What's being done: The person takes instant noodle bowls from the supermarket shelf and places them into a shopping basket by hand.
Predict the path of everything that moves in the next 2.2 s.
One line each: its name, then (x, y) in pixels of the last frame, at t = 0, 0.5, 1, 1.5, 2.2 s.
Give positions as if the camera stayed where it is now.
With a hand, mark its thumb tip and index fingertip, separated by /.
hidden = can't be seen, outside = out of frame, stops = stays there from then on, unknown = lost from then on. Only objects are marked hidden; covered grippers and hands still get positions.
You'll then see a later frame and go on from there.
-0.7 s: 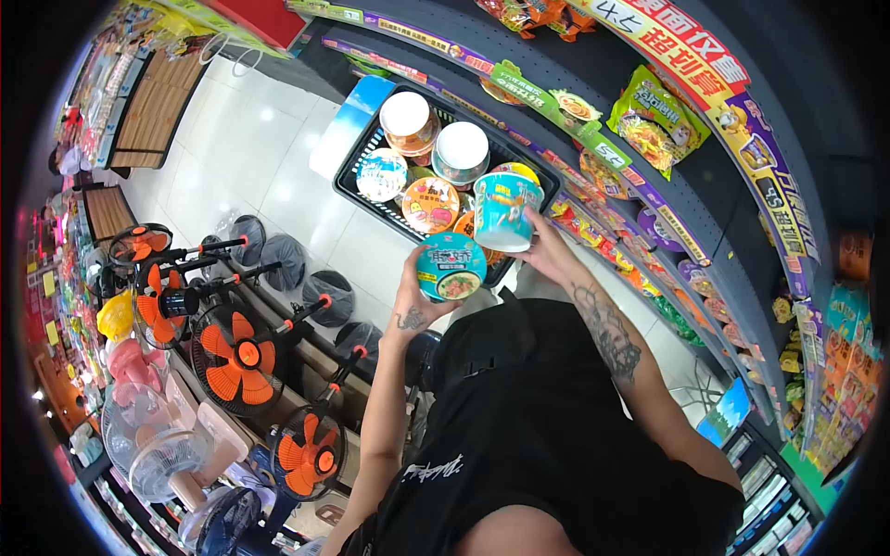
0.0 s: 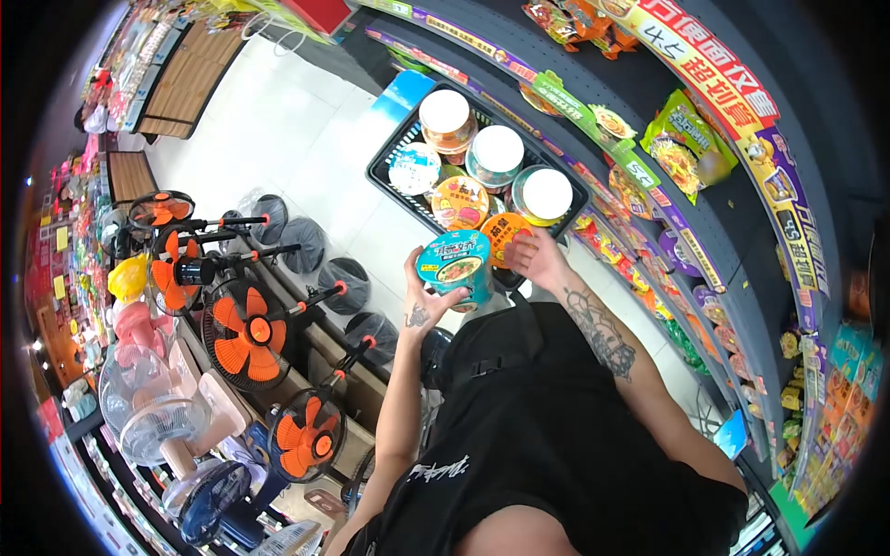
teal instant noodle bowl: (456, 267) (441, 204) (414, 179) (411, 164) (741, 474)
left hand: (467, 291)/(420, 248) (455, 228)/(425, 214) (449, 188)/(410, 153) (415, 173)/(387, 143) (819, 402)/(843, 381)
right hand: (539, 223)/(515, 235) (456, 219)/(447, 225) (527, 253)/(519, 257) (608, 322)/(602, 319) (716, 381)/(714, 372)

